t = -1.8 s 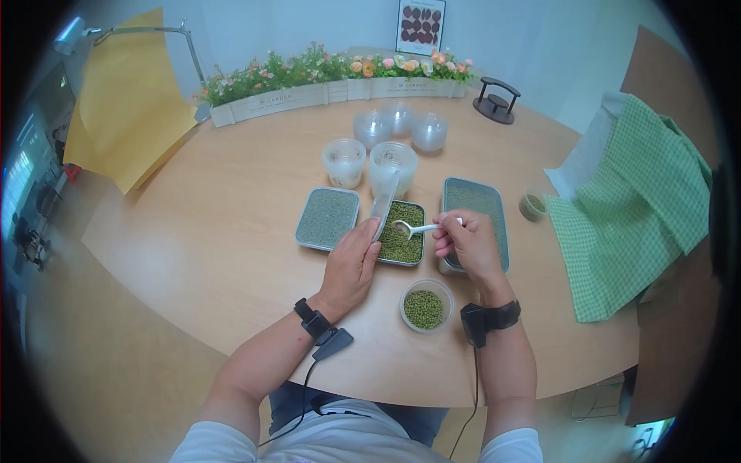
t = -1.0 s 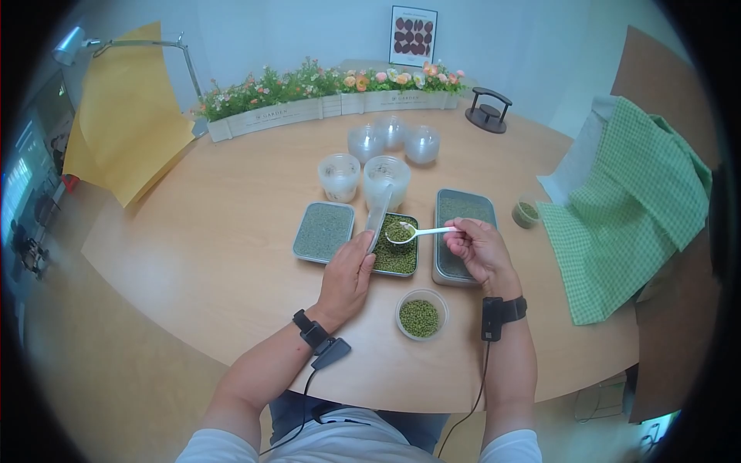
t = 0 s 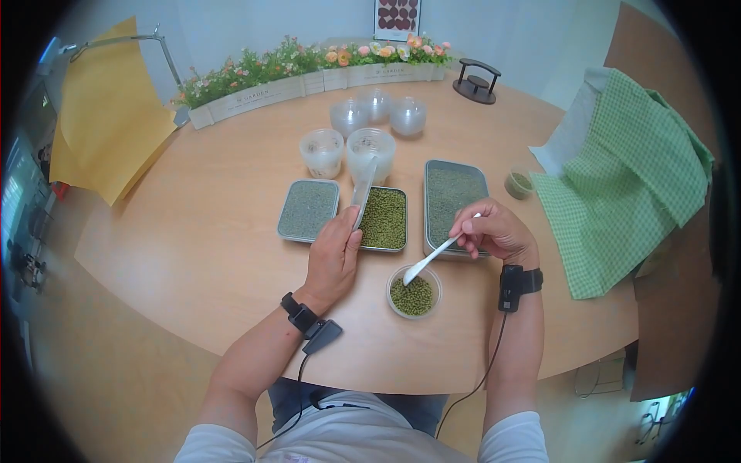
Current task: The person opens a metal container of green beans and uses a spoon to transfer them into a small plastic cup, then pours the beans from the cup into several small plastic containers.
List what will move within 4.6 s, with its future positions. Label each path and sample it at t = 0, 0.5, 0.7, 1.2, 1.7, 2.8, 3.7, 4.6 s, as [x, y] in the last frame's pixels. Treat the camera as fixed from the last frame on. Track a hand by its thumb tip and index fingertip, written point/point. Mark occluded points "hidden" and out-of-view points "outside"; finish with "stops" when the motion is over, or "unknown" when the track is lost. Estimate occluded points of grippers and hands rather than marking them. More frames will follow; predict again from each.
white plastic spoon: [435, 253] [411, 209] [393, 214] [416, 200] [462, 186] [469, 181] [469, 179] [428, 276]
translucent container lid: [364, 192] [360, 190] [359, 189] [367, 198] [381, 216] [392, 219] [385, 221] [367, 219]
left hand: [359, 232]/[355, 206] [358, 231]/[355, 206] [357, 231]/[354, 206] [368, 237]/[363, 212] [385, 249]/[383, 228] [382, 254]/[398, 232] [378, 256]/[395, 225] [372, 245]/[377, 224]
right hand: [464, 221]/[456, 231] [448, 199]/[434, 197] [427, 207]/[412, 204] [454, 188]/[441, 190] [511, 171]/[495, 173] [522, 168]/[506, 170] [527, 167]/[511, 170] [470, 257]/[457, 264]

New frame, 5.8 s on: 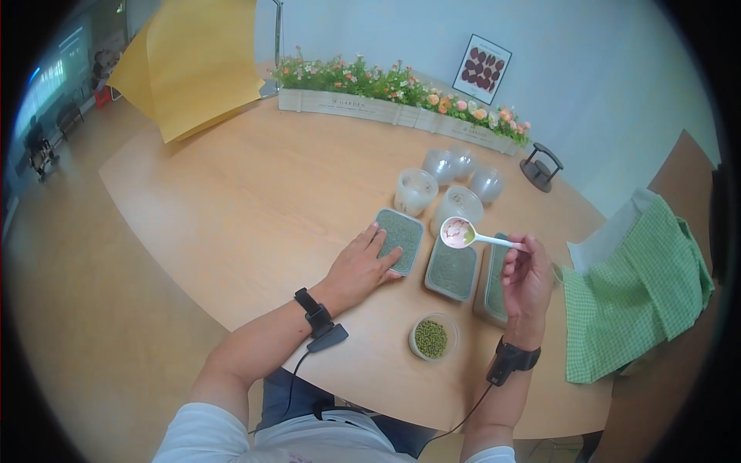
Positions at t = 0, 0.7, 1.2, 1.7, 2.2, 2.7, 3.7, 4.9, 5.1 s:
white plastic spoon: [479, 237] [439, 231] [426, 240] [423, 248] [425, 241] [447, 262] [443, 335] [416, 248] [420, 244]
translucent container lid: [396, 241] [393, 218] stops
left hand: [397, 275]/[397, 247] [384, 242]/[383, 221] stops
right hand: [535, 235]/[518, 235] [463, 237]/[452, 233] [449, 243]/[437, 243] [455, 245]/[442, 248] [465, 243]/[452, 245] [492, 267]/[476, 267] [493, 342]/[477, 338] [439, 257]/[428, 251] [442, 257]/[432, 249]

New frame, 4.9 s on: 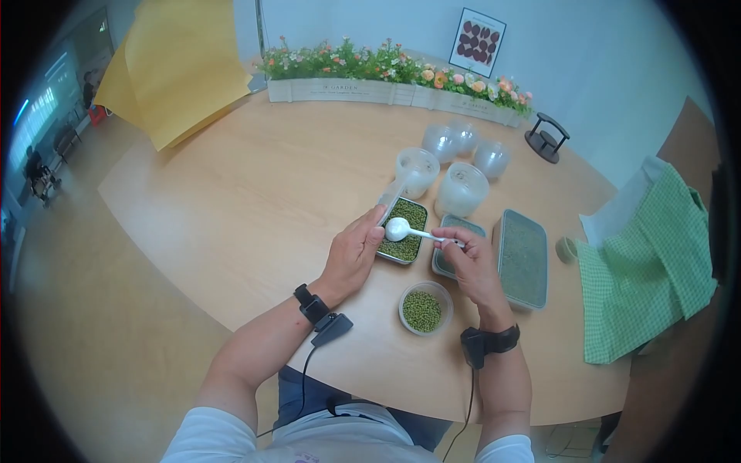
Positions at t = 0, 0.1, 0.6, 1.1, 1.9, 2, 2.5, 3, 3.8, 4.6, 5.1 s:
white plastic spoon: [419, 233] [423, 228] [434, 221] [419, 237] [440, 226] [447, 227] [454, 280] [450, 241] [417, 243] [462, 249] [465, 281]
translucent container lid: [391, 199] [392, 199] [392, 199] [392, 198] [393, 198] [393, 198] [394, 198] [395, 199] [395, 199] [393, 202] [400, 227]
right hand: [444, 241]/[433, 235] [447, 240]/[437, 233] [457, 227]/[449, 224] [452, 233]/[439, 236] [483, 226]/[469, 228] [490, 225]/[476, 227] [492, 250]/[480, 259] [492, 230]/[477, 236] [446, 239]/[434, 242] [506, 227]/[493, 235] [503, 247]/[491, 259]

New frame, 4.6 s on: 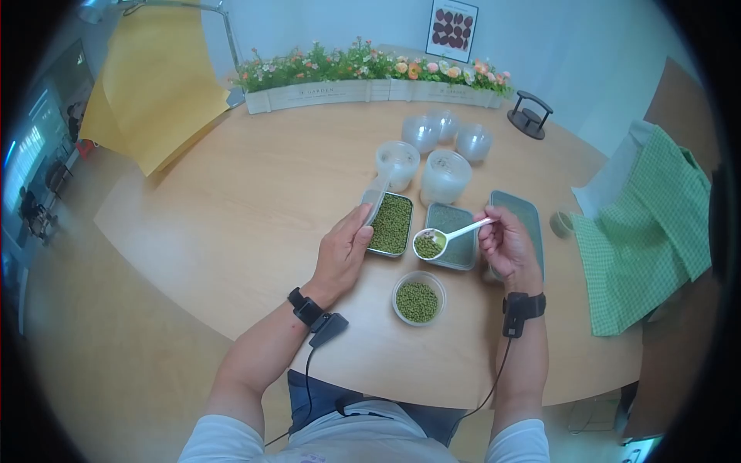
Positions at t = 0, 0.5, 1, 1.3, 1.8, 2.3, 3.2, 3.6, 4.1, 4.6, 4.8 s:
white plastic spoon: [449, 236] [454, 267] [459, 246] [472, 241] [499, 223] [526, 229] [555, 277] stops
translucent container lid: [375, 197] [386, 221] stops
small plastic cup of green beans: [418, 300] [418, 300] [418, 300] [418, 300] [418, 300] [436, 304] [488, 320] stops
left hand: [369, 226]/[368, 206] [389, 252]/[385, 227] [394, 257]/[397, 226] [393, 255]/[403, 233] [392, 262]/[402, 232] [435, 322]/[432, 267] [472, 324]/[457, 284] [473, 330]/[461, 294] [469, 318]/[468, 295] [435, 334]/[439, 330] [433, 335]/[441, 329]
right hand: [491, 208]/[479, 218] [489, 229]/[478, 242] [501, 208]/[491, 223] [518, 203]/[507, 217] [552, 196]/[538, 207] [583, 204]/[566, 214] [584, 272]/[576, 277] stops

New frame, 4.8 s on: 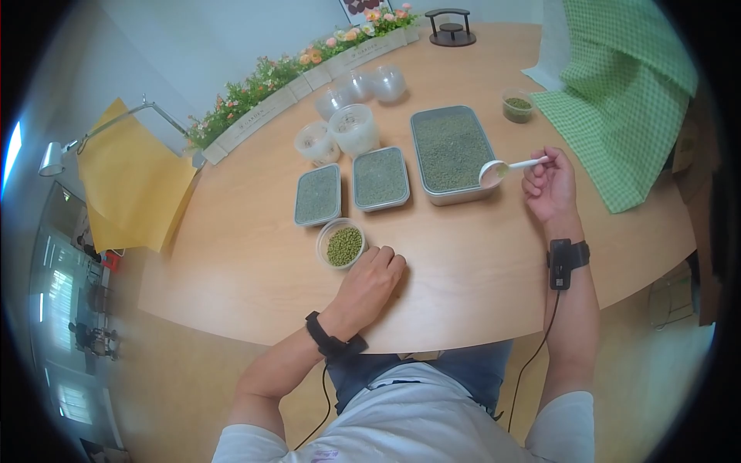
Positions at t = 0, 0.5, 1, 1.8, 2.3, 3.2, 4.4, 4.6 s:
left hand: [390, 277]/[395, 269] [403, 299]/[406, 293] [390, 288]/[395, 280] [414, 220]/[420, 197] [418, 205]/[425, 192] [422, 223]/[419, 214] [427, 217]/[425, 208] [424, 224]/[425, 220]

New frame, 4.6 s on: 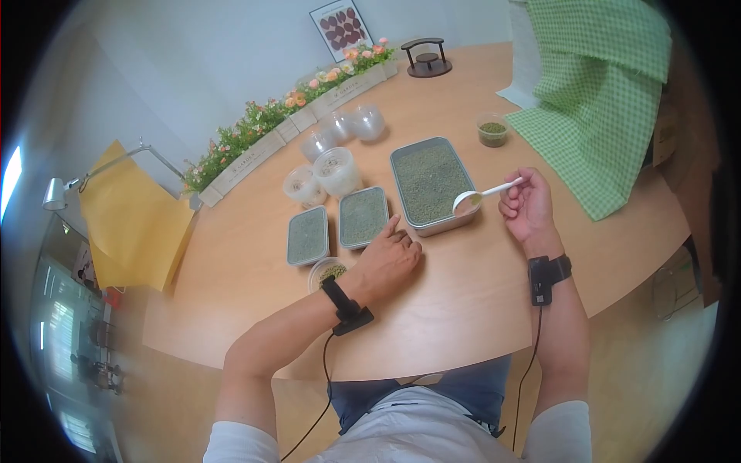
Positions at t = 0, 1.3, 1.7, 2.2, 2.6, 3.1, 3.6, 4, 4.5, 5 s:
white plastic spoon: [484, 193] [490, 187] [471, 192] [547, 169] [563, 174] [554, 178] [557, 181] [554, 180] [536, 185] [534, 184]
small plastic cup of green beans: [328, 274] [327, 283] [342, 288] [472, 239] [533, 190] [531, 173] [533, 173] [527, 170] [475, 147] [462, 134]
left hand: [407, 256]/[408, 253] [338, 292]/[319, 270] [360, 300]/[332, 267] [478, 263]/[460, 208] [540, 205]/[523, 172] [514, 193]/[511, 178] [534, 190]/[525, 162] [536, 183]/[514, 143] [482, 161]/[460, 132] [465, 145]/[451, 117]
right hand: [522, 166]/[512, 177] [525, 168]/[515, 176] [511, 171]/[501, 179] [574, 165]/[565, 169] [590, 175]/[581, 174] [580, 172]/[572, 175] [580, 175]/[572, 180] [579, 173]/[572, 179] [565, 166]/[560, 178] [560, 164]/[557, 177]

